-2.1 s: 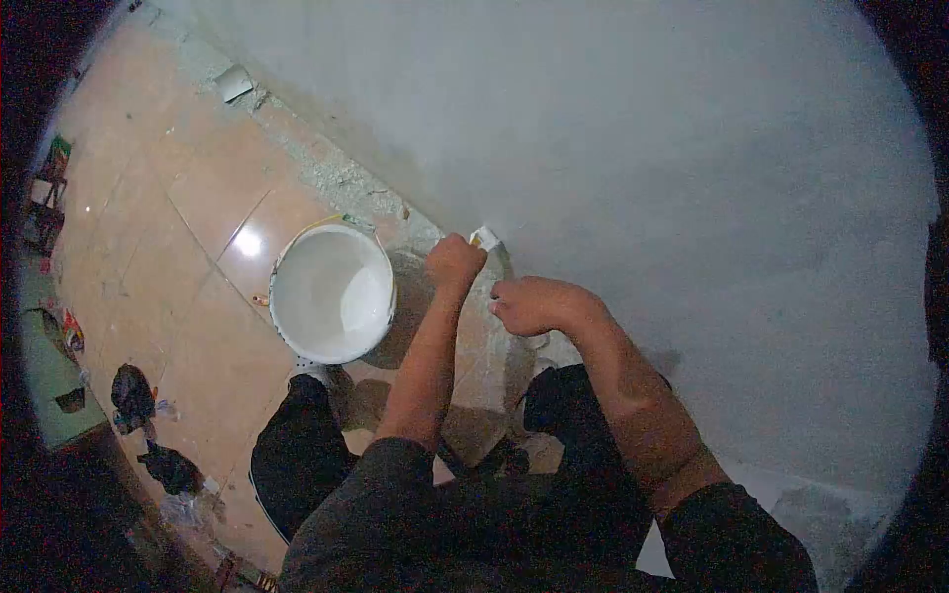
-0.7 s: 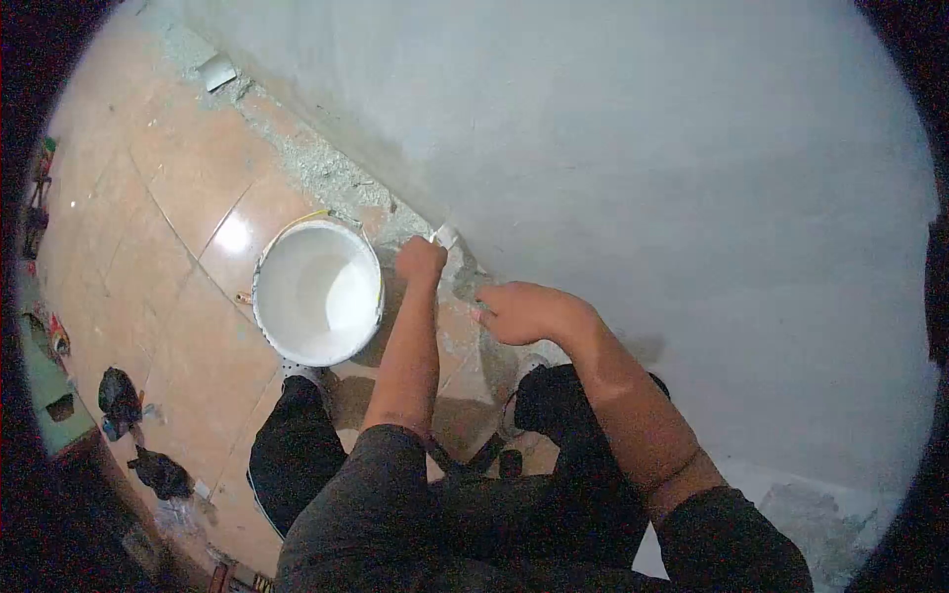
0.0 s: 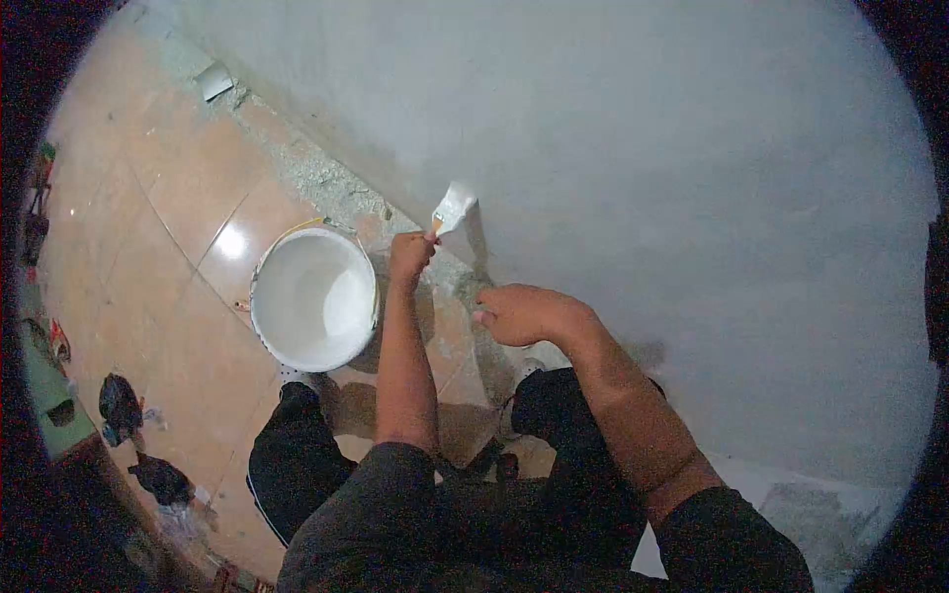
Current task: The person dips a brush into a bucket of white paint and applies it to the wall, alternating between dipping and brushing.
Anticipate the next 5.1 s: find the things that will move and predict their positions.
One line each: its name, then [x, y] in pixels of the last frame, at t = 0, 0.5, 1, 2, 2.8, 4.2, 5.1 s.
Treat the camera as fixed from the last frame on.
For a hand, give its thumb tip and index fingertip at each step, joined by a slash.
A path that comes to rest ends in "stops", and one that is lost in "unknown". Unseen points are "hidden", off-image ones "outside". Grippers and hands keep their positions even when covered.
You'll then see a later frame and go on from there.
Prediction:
paintbrush with yellow and orange handle: [448, 213] [433, 207] [417, 200] [449, 226] [474, 237] [516, 182] [497, 205]
left hand: [432, 230]/[435, 244] [424, 251]/[417, 253] [401, 216]/[399, 221] [446, 234]/[433, 234] [463, 253]/[457, 258] [490, 206]/[487, 214] [482, 226]/[459, 238]
right hand: [480, 318]/[488, 312] [471, 319]/[479, 309] [472, 322]/[480, 315] [472, 324]/[476, 311] [489, 326]/[495, 317] [487, 330]/[495, 319] [496, 336]/[512, 331]

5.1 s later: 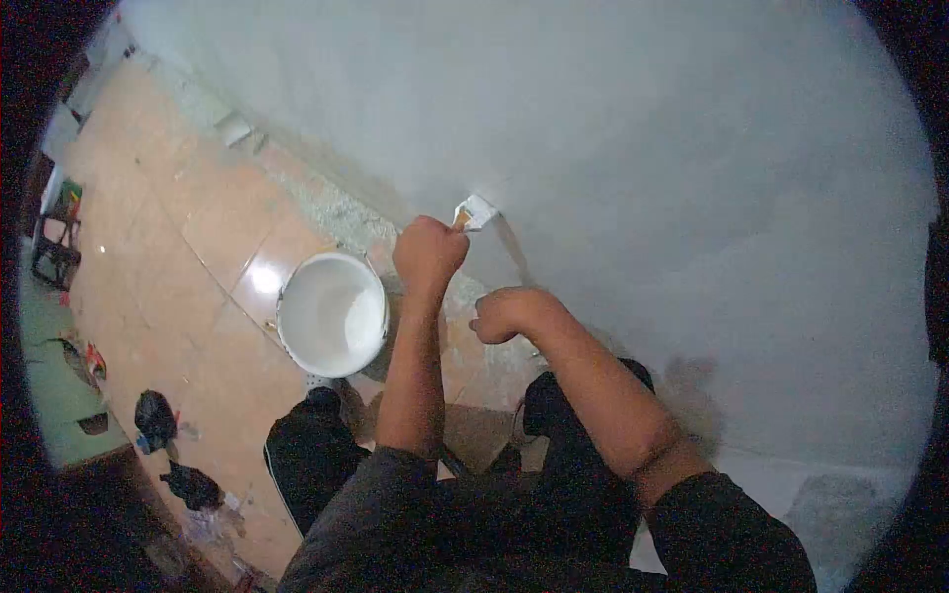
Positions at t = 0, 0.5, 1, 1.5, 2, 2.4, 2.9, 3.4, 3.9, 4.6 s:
paintbrush with yellow and orange handle: [470, 215] [487, 163] [355, 293] [343, 321] [356, 325] [375, 325] hidden hidden hidden [456, 338]
white paint bucket: [332, 313] [332, 313] [332, 313] [332, 313] [332, 313] [335, 312] [400, 317] [417, 336] stops
left hand: [459, 234]/[442, 246] [472, 205]/[470, 226] [347, 318]/[351, 324] [336, 327]/[327, 327] [345, 324]/[341, 323] [364, 327]/[361, 325] [428, 340]/[425, 334] [417, 366]/[416, 363] [423, 374]/[421, 370] [445, 345]/[442, 352]
right hand: [478, 328]/[497, 325] [459, 335]/[468, 326] [468, 350]/[483, 344] [435, 355]/[453, 349] [422, 350]/[443, 348] [423, 345]/[443, 344] [438, 336]/[451, 333] [462, 341]/[474, 338] [492, 342]/[505, 340] [502, 342]/[508, 336]

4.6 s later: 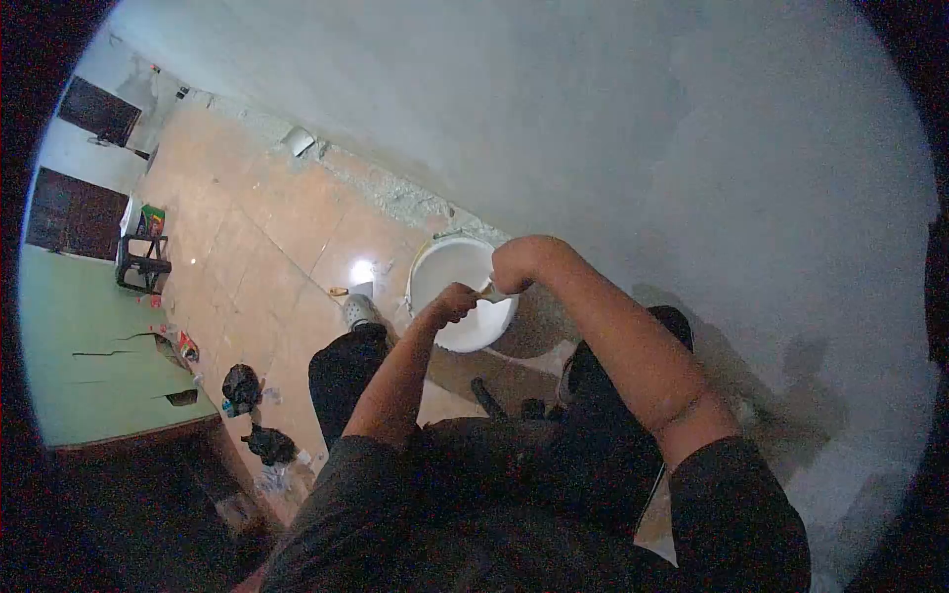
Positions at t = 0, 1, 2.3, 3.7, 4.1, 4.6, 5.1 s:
paintbrush with yellow and orange handle: [488, 294] [438, 197] [555, 111] [507, 171] outside [520, 189] outside
left hand: [477, 301]/[475, 307] [407, 238]/[434, 237] [411, 235]/[423, 209] [418, 259]/[426, 215] [439, 282]/[448, 231] [431, 287]/[439, 235] [431, 283]/[438, 228]
right hand: [501, 287]/[514, 283] [429, 245]/[423, 253] [527, 143]/[521, 153] [490, 187]/[483, 205] outside/[465, 10] [487, 219]/[496, 221] outside

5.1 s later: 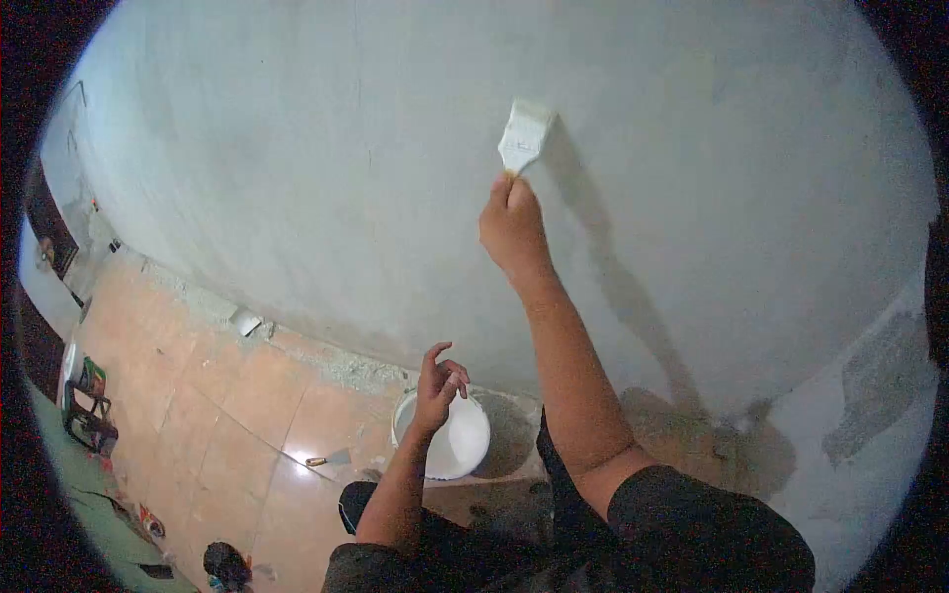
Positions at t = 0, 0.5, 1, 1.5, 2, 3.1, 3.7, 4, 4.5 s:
paintbrush with yellow and orange handle: [519, 150] [480, 322] [501, 181] [495, 315] [503, 236] [519, 247] [508, 301] [499, 329] [536, 201]
right hand: [495, 186]/[494, 201] [464, 344]/[469, 349] [493, 206]/[485, 231] [481, 341]/[488, 334] [505, 234]/[505, 245] [524, 244]/[524, 253] [498, 320]/[500, 329] [489, 338]/[488, 352] [519, 236]/[517, 252]

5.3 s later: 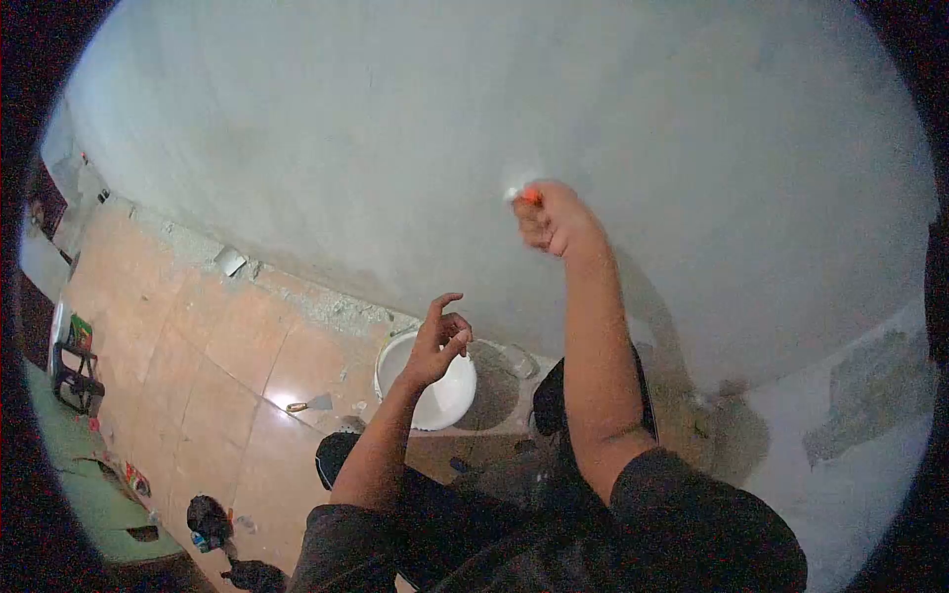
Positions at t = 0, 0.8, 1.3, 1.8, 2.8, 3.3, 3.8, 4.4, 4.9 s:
paintbrush with yellow and orange handle: [520, 194] [482, 284] [476, 106] [459, 264] [427, 319] [432, 388] [439, 395] [448, 398] [453, 395]
left hand: [469, 333]/[459, 298] [460, 328]/[447, 293] [456, 324]/[445, 291] [424, 311]/[415, 290] [434, 344]/[438, 355] [421, 400]/[413, 399] [430, 396]/[426, 395] [444, 393]/[437, 393] [445, 400]/[441, 398]
right hand: [521, 192]/[523, 205] [459, 301]/[459, 314] [469, 132]/[459, 160] [443, 276]/[443, 291] [470, 341]/[486, 340] stops

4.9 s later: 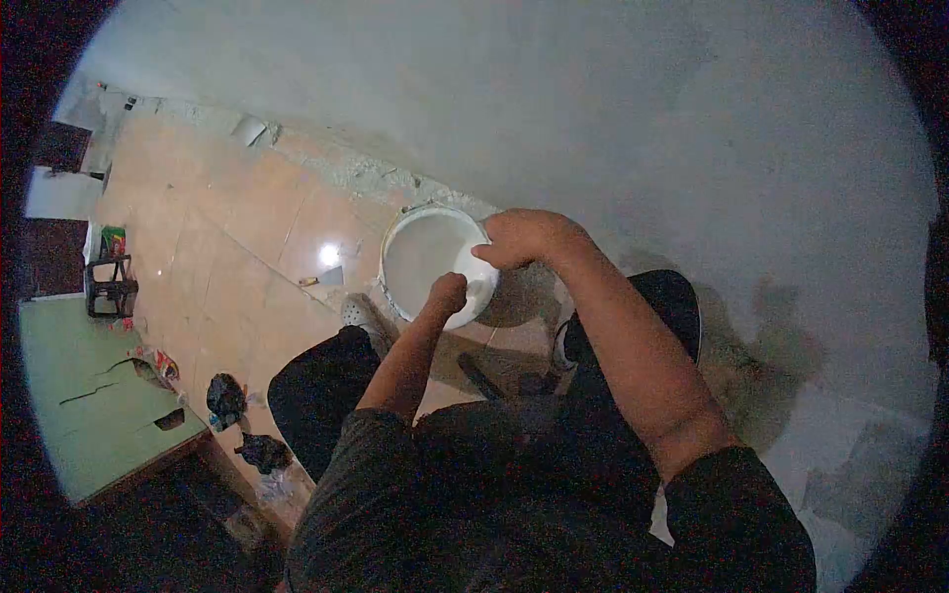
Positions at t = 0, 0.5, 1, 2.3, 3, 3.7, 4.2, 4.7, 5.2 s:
paintbrush with yellow and orange handle: [470, 291] [453, 248] [513, 230] [626, 103] [847, 31] [598, 208] hidden [573, 201] hidden
left hand: [459, 295]/[455, 292] [427, 263]/[431, 269] [471, 295]/[487, 286] [511, 291]/[527, 287] [509, 303]/[524, 297] [489, 302]/[507, 291] [489, 307]/[508, 296] unknown
right hand: [478, 254]/[504, 247] [532, 247]/[549, 250] [499, 266]/[467, 259] [606, 138]/[586, 152] [860, 71]/[809, 116] [574, 222]/[568, 229] [785, 40]/[716, 88] [544, 231]/[548, 236] outside/[683, 56]

